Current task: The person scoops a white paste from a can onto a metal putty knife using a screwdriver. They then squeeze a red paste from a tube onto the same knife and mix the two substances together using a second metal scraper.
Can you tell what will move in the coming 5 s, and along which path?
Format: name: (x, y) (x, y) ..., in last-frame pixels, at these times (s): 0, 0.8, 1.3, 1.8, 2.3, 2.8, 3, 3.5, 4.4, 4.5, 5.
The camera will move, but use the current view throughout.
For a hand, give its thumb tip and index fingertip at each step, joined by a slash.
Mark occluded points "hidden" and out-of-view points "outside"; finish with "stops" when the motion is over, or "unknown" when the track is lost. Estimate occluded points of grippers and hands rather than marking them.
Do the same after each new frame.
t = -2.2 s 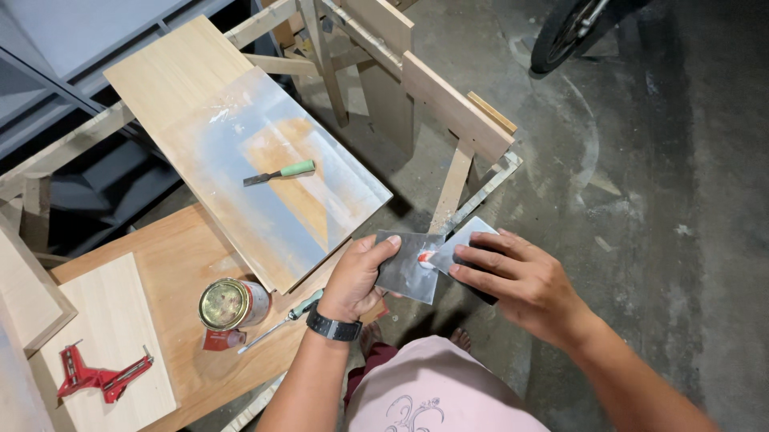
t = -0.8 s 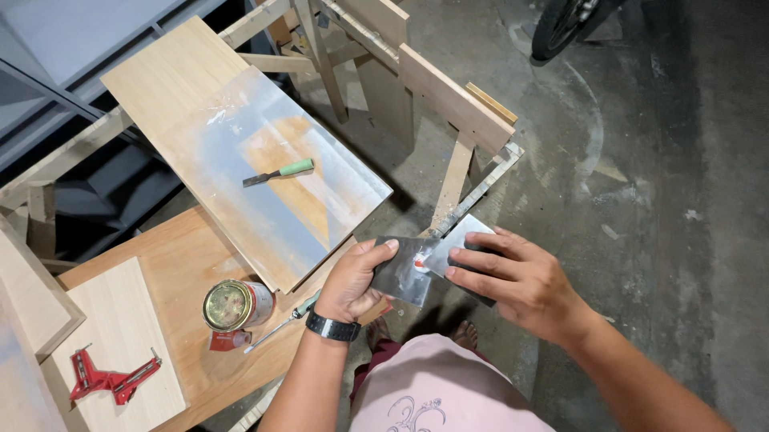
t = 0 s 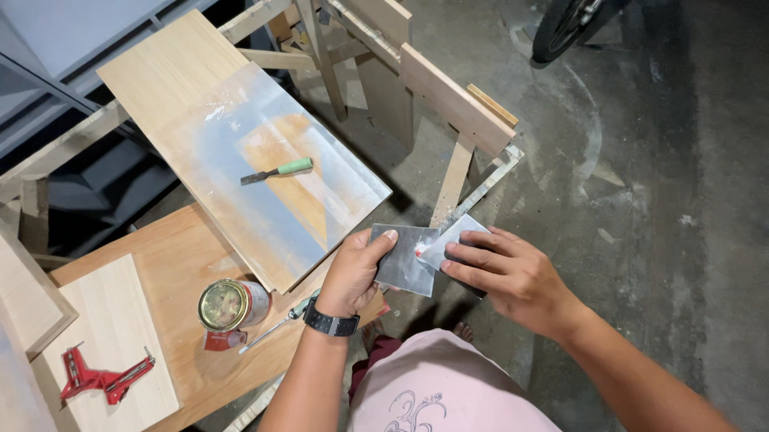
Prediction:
square steel putty knife: (402, 258) (420, 273) (411, 274) (397, 246) (423, 249) (423, 254) (442, 275) (416, 261) (422, 268) (421, 270) (417, 251)
steel scraper with dark grip: (460, 252) (476, 252) (459, 257) (486, 249) (468, 256) (485, 251) (500, 235) (507, 221) (482, 239) (479, 243) (458, 275)
left hand: (396, 235)/(401, 243) (407, 250)/(412, 264) (399, 249)/(405, 263) (374, 227)/(384, 236) (403, 232)/(412, 232) (402, 229)/(412, 232) (431, 241)/(436, 251) (402, 234)/(409, 247) (413, 237)/(421, 249) (411, 238)/(418, 250) (396, 239)/(404, 252)
right hand: (481, 268)/(444, 269) (486, 251)/(480, 247) (464, 255)/(455, 245) (491, 257)/(480, 239) (479, 284)/(463, 268) (501, 258)/(489, 229) (512, 228)/(497, 209) (520, 212)/(521, 208) (489, 234)/(483, 221) (486, 239)/(481, 227) (462, 267)/(456, 258)

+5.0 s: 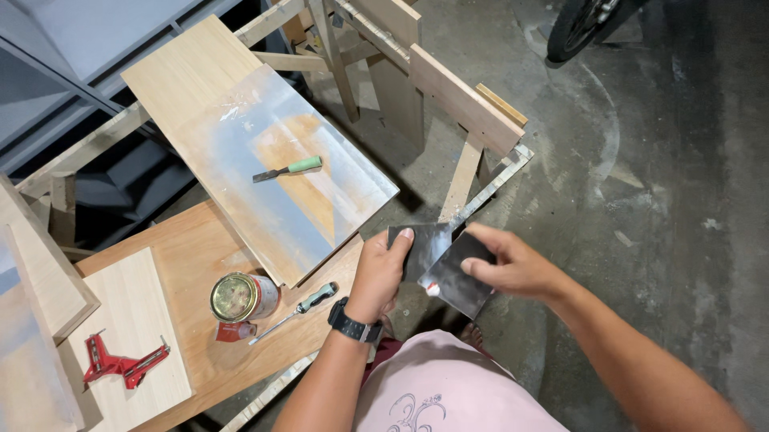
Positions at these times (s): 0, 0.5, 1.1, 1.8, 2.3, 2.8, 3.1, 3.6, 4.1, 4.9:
square steel putty knife: (421, 250) (418, 241) (439, 248) (424, 264) (420, 269) (413, 267) (406, 265) (404, 269) (404, 271) (400, 279)
steel scraper with dark grip: (460, 274) (457, 251) (476, 238) (498, 242) (492, 246) (473, 263) (435, 262) (447, 248) (445, 253) (444, 256)
left hand: (400, 237)/(408, 250) (399, 229)/(409, 216) (423, 229)/(433, 220) (421, 246)/(422, 252) (420, 244)/(421, 251) (408, 246)/(412, 250) (401, 252)/(404, 253) (400, 249)/(401, 248) (397, 256)/(401, 252) (397, 263)/(400, 259)
right hand: (464, 266)/(458, 257) (484, 289)/(463, 267) (491, 271)/(472, 244) (505, 238)/(501, 225) (499, 241)/(493, 228) (481, 259)/(474, 240) (458, 277)/(442, 269) (468, 273)/(430, 267) (468, 278)/(429, 273) (472, 283)/(427, 283)

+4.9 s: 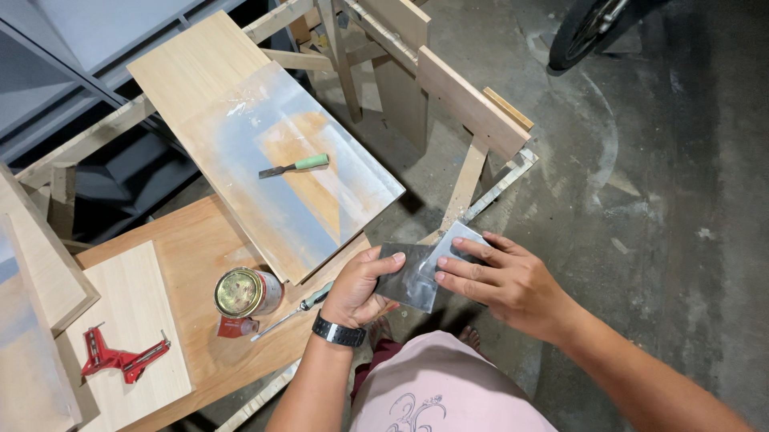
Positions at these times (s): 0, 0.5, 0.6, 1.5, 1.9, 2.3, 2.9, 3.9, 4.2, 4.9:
steel scraper with dark grip: (457, 252) (459, 261) (462, 257) (461, 259) (455, 256) (455, 257) (451, 253) (448, 262) (485, 261) (459, 251)
right hand: (484, 279)/(439, 279) (487, 284)/(439, 284) (486, 279)/(447, 283) (479, 283)/(446, 286) (477, 278)/(437, 283) (487, 285)/(440, 284) (474, 278)/(433, 277) (480, 271)/(447, 264) (492, 260)/(486, 249) (462, 250)/(455, 240)

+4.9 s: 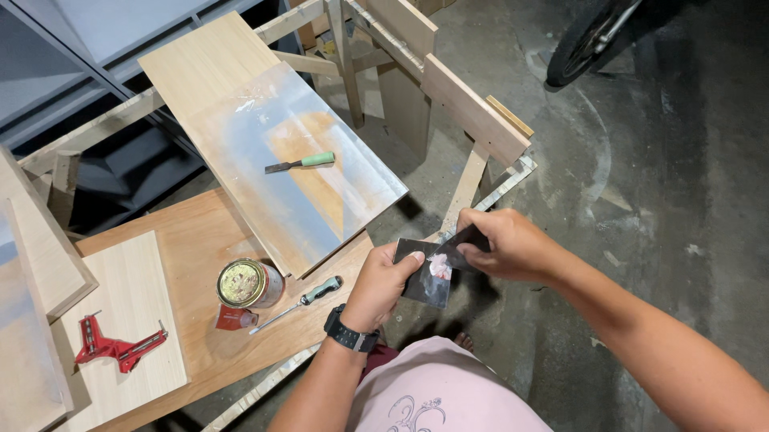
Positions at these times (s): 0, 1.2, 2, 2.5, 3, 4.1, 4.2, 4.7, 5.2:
square steel putty knife: (424, 271) (416, 229) (440, 248) (446, 269) (427, 257) (428, 262) (426, 261) (414, 234) (433, 240)
steel scraper with dark grip: (464, 247) (455, 255) (483, 241) (499, 254) (504, 233) (484, 240) (480, 243) (482, 248) (473, 243)
left hand: (422, 253)/(425, 258) (406, 223)/(408, 217) (430, 231)/(430, 232) (447, 246)/(449, 238) (424, 239)/(425, 243) (428, 243)/(430, 248) (425, 242)/(428, 248) (408, 218)/(411, 221) (426, 230)/(426, 222)
right hand: (468, 246)/(461, 236) (471, 287)/(459, 275) (495, 263)/(476, 241) (500, 251)/(494, 234) (514, 233)/(509, 211) (489, 236)/(487, 224) (485, 240)/(481, 228) (482, 243)/(483, 236) (492, 269)/(467, 250)

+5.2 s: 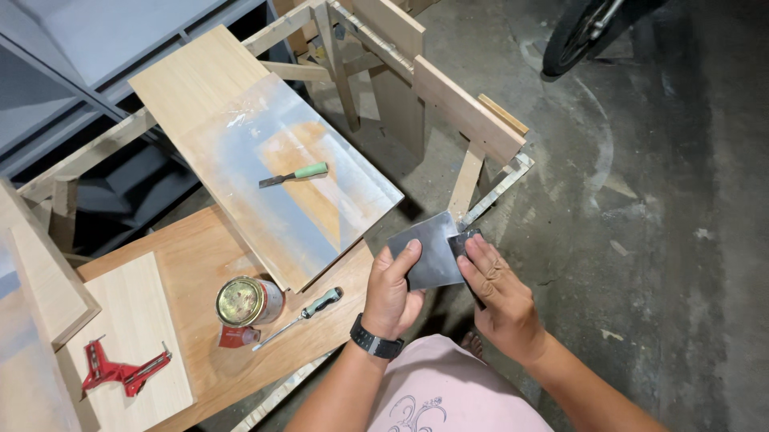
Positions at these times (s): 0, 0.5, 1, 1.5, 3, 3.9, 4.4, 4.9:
square steel putty knife: (427, 252) (416, 252) (424, 269) (421, 272) (415, 261) (418, 262) (425, 257) (447, 254)
steel scraper with dark grip: (466, 254) (483, 273) (497, 241) (479, 255) (493, 247) (475, 258) (478, 251) (503, 248)
left hand: (419, 242)/(419, 233) (403, 232)/(407, 230) (418, 254)/(418, 255) (415, 258)/(417, 266) (408, 246)/(409, 246) (407, 245)/(411, 250) (419, 242)/(420, 245) (439, 241)/(439, 242)
right hand: (488, 280)/(461, 262) (489, 260)/(482, 242) (507, 236)/(503, 214) (485, 252)/(484, 233) (501, 240)/(499, 220) (482, 255)/(483, 245) (496, 273)/(454, 260) (522, 271)/(482, 261)

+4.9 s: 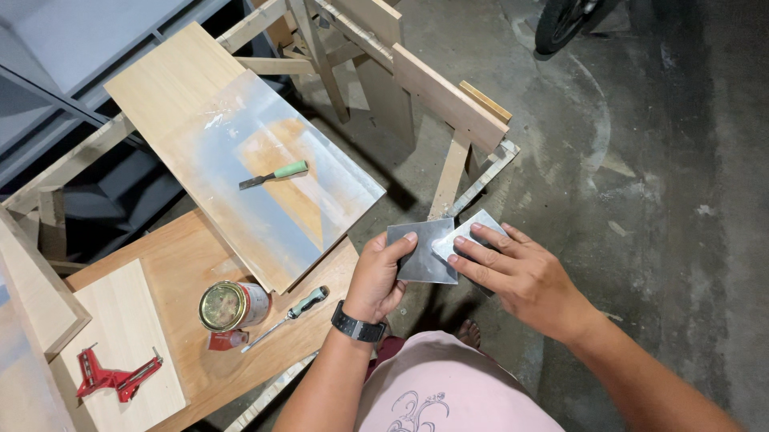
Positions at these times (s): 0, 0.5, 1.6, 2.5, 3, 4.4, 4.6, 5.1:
square steel putty knife: (423, 251) (457, 243) (537, 170) (554, 53) (525, 24) outside outside outside
steel scraper with dark grip: (471, 245) (515, 237) (615, 136) outside outside outside outside outside
left hand: (414, 237)/(415, 238) (452, 226)/(452, 226) (533, 156)/(530, 158) (547, 41)/(544, 43) (517, 11)/(513, 17) outside outside outside
right hand: (491, 268)/(451, 260) (538, 258)/(500, 253) (629, 154)/(592, 153) outside/(607, 9) outside outside outside outside

